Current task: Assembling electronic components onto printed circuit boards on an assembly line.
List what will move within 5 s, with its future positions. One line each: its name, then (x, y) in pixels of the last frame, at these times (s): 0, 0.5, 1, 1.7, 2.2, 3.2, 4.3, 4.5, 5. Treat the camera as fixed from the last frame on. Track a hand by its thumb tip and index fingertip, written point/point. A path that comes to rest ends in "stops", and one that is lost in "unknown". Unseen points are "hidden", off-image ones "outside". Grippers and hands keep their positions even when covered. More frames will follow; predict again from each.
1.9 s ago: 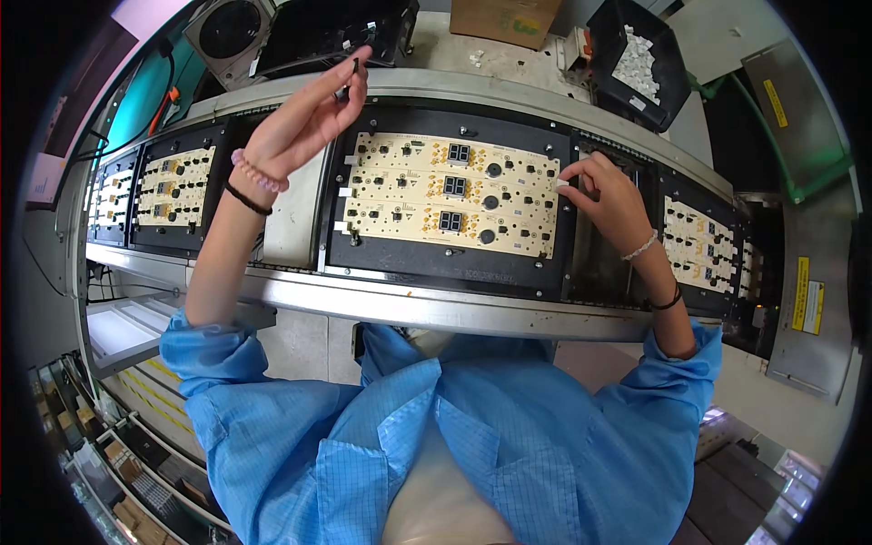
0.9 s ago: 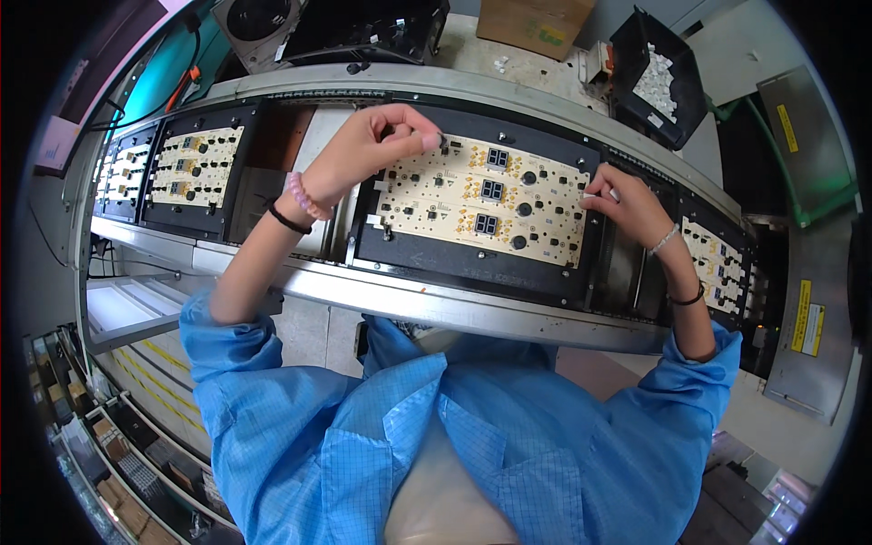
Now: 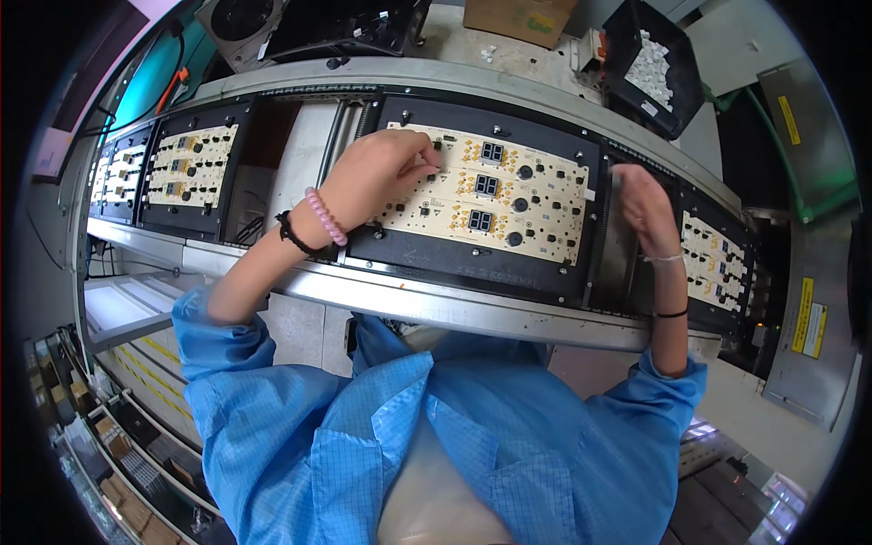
white plastic connector: hidden (645, 170) (644, 164) (606, 220) (607, 225) (570, 221) stops
white plastic connector: hidden hidden hidden hidden hidden (660, 177) (622, 175) (619, 176) (603, 215)
small black component: (437, 146) hidden hidden (455, 147) stops
small black component: hidden hidden hidden (434, 147) (446, 142) (379, 168) (404, 178) (416, 178) (450, 178)
left hand: (429, 172)/(425, 163) (438, 169)/(436, 159) (456, 166)/(455, 154) (417, 131)/(449, 126) (428, 139)/(458, 138) (362, 172)/(393, 155) (395, 202)/(395, 197) (407, 205)/(408, 200) (388, 197)/(403, 183)
right hand: (630, 179)/(615, 176) (650, 162)/(623, 147) (657, 165)/(640, 150) (602, 229)/(609, 219) (606, 233)/(615, 221) (657, 173)/(644, 157) (628, 166)/(614, 158) (628, 174)/(612, 159) (603, 224)/(606, 212)

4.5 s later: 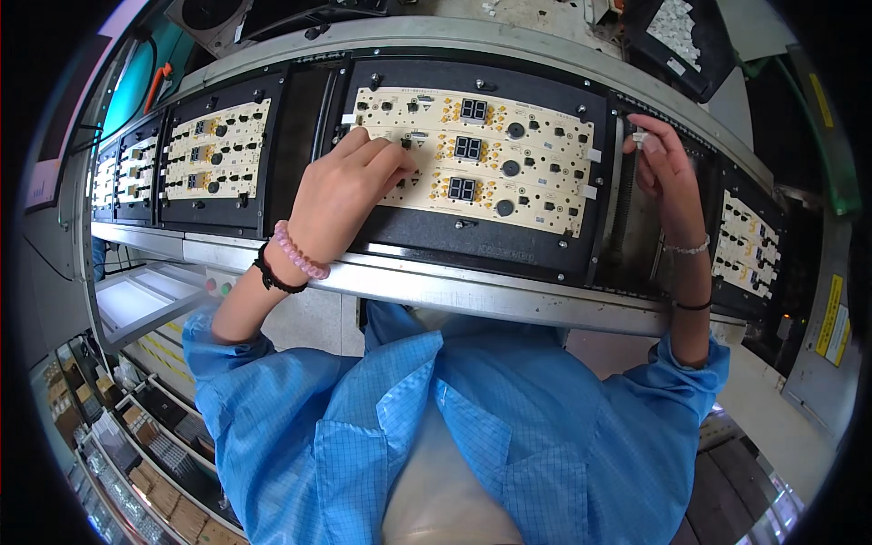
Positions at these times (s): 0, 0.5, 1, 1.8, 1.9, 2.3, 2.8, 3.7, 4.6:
white plastic connector: (639, 139) (622, 181) (596, 227) (610, 237) (610, 237) (610, 237) (610, 237) hidden hidden
small black component: (406, 143) (446, 141) (446, 141) (446, 141) (446, 141) (446, 141) (446, 141) (446, 141) hidden
black carrier with cream circuit boards: (470, 154) (470, 154) (470, 154) (487, 168) (482, 171) (505, 159) (517, 162) (513, 157) (503, 176)
left hand: (400, 174)/(400, 168) (376, 166)/(392, 150) (354, 219)/(368, 209) (342, 176)/(375, 127) (340, 174)/(374, 127) (360, 166)/(388, 117) (371, 206)/(410, 157) (351, 227)/(361, 196) (336, 283)/(346, 253)
right hand: (651, 137)/(632, 119) (624, 191)/(627, 178) (608, 232)/(614, 220) (613, 209)/(610, 167) (607, 213)/(605, 164) (625, 203)/(620, 158) (622, 236)/(621, 191) (538, 222)/(522, 168) (509, 60)/(489, 55)

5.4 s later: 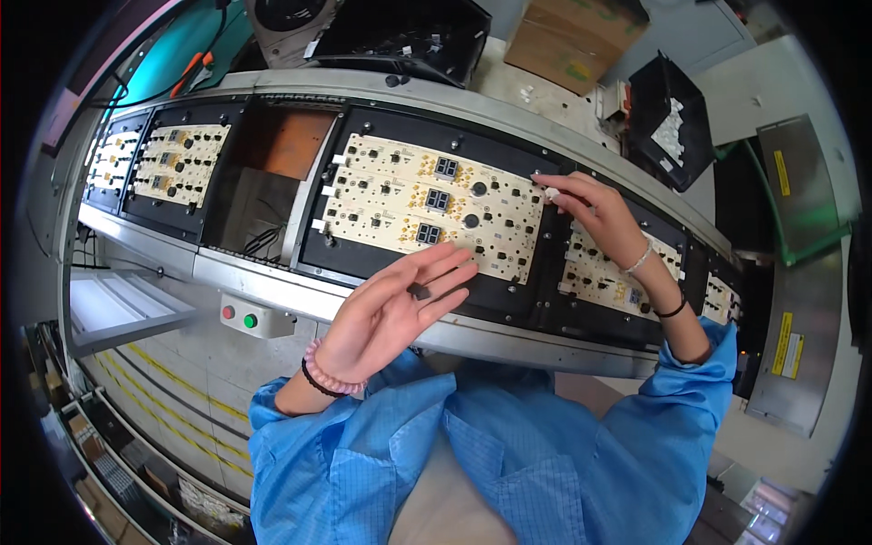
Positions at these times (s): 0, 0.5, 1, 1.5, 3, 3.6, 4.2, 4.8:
white plastic connector: (552, 193) (558, 214) (553, 205) (546, 199) (625, 243) stops
white plastic connector: hidden hidden hidden hidden hidden hidden (681, 165) (664, 159)
small black component: (420, 290) (422, 274) (396, 260) hidden hidden hidden hidden (477, 160)
left hand: (416, 268)/(455, 245) (407, 273)/(422, 269) (392, 265)/(403, 256) (399, 264)/(415, 253) (424, 287)/(428, 276) (472, 159)/(471, 153) (467, 154)/(467, 146) (463, 158)/(468, 150)
right hand: (558, 201)/(541, 178) (564, 216)/(566, 208) (567, 216)/(567, 208) (565, 211)/(565, 203) (678, 115)/(675, 112) (712, 158)/(695, 135) (695, 163)/(670, 141) (681, 169)/(652, 143)

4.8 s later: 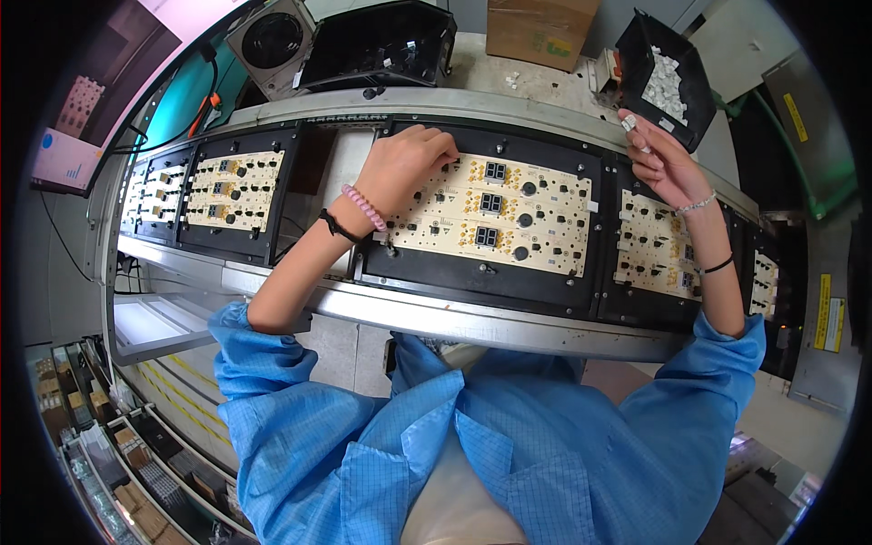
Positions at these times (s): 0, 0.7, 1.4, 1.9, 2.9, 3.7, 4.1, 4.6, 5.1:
white plastic connector: (629, 123) (603, 213) (603, 233) (618, 248) (718, 272) (709, 262) (712, 269) (712, 259) (713, 258)
small black component: (450, 159) (532, 171) (612, 190) stops
small black component: hidden (443, 174) (480, 207) (491, 213) (631, 251) (604, 240) (616, 242) (613, 230) (613, 229)
left hand: (447, 159)/(450, 152) (440, 169)/(455, 152) (471, 205)/(476, 199) (486, 211)/(488, 205) (630, 249)/(628, 242) (603, 233)/(603, 230) (614, 241)/(614, 234) (610, 231)/(610, 223) (610, 231)/(610, 223)
right hand: (645, 128)/(616, 111) (611, 221)/(611, 211) (608, 241)/(610, 230) (622, 252)/(625, 245) (716, 272)/(720, 266) (707, 264)/(711, 258) (711, 270)/(713, 264) (712, 265)/(714, 255) (709, 260)/(712, 254)

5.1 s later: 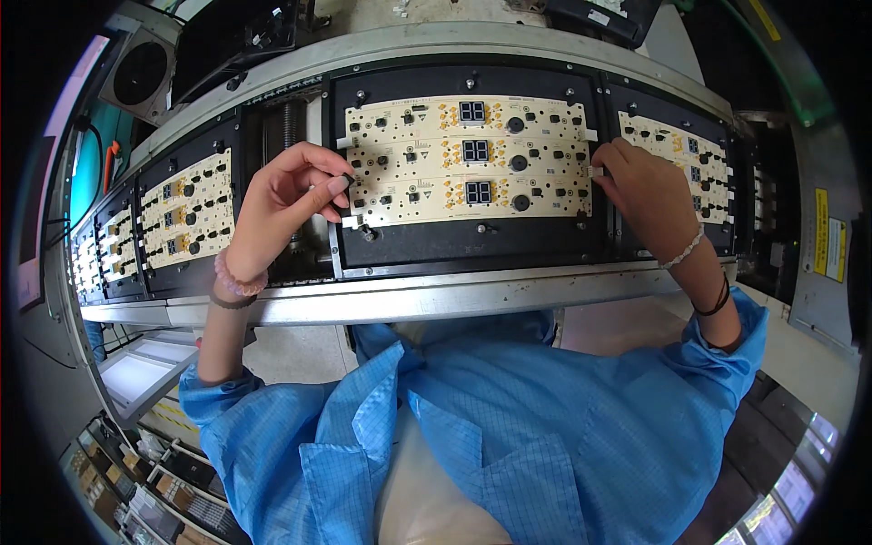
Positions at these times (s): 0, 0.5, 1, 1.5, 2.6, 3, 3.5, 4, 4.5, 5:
white plastic connector: hidden hidden hidden hidden hidden hidden hidden hidden (549, 94) (524, 112)
small black component: (349, 178) (339, 190) (322, 195) (306, 201) (301, 200) (310, 197) (309, 201) (335, 215) (363, 206) (393, 197)
left hand: (337, 185)/(345, 171) (328, 195)/(336, 178) (311, 199)/(319, 182) (295, 205)/(306, 190) (292, 200)/(301, 191) (299, 196)/(309, 189) (299, 202)/(308, 193) (320, 221)/(327, 207) (393, 191)/(395, 179) (385, 197)/(387, 187)
right hand: (604, 175)/(606, 164) (601, 171)/(603, 161) (587, 173)/(590, 164) (591, 171)/(593, 162) (589, 174)/(591, 162) (590, 171)/(593, 158) (592, 170)/(595, 162) (624, 109)/(595, 100) (558, 84)/(519, 83) (528, 83)/(500, 99)

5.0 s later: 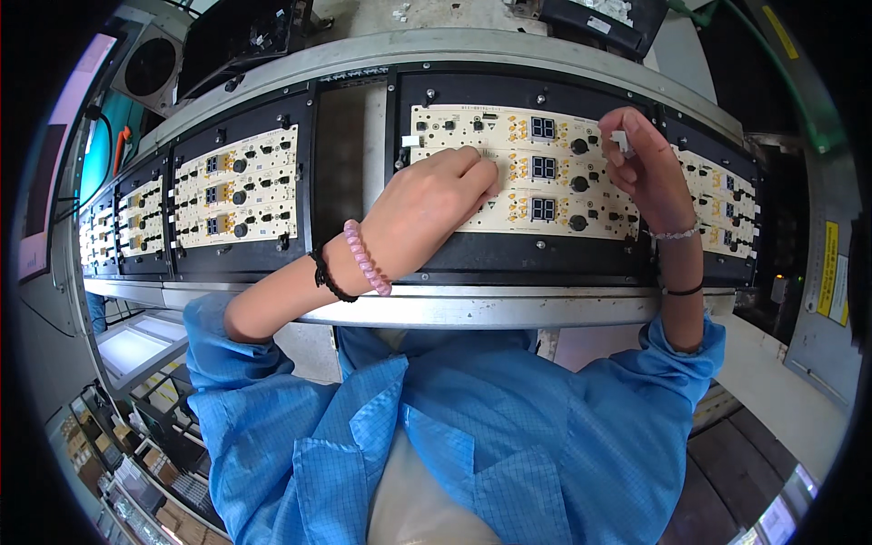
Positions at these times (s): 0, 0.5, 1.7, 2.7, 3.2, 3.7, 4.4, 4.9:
white plastic connector: (620, 140) (598, 123) (656, 233) (662, 235) (662, 235) (662, 235) (662, 235) hidden
small black component: (491, 197) (519, 194) stops
left hand: (480, 196)/(486, 187) (349, 45)/(365, 18) (264, 15)/(267, 11) (504, 148)/(504, 142) (511, 152)/(514, 148) (477, 179)/(469, 113) (510, 208)/(482, 132) (502, 241)/(488, 166)
right hand: (630, 116)/(598, 123) (605, 125)/(583, 104) (661, 243)/(664, 228) (650, 186)/(647, 181) (654, 184)/(648, 180) (672, 183)/(669, 160) (674, 192)/(676, 166) (669, 217)/(668, 188)

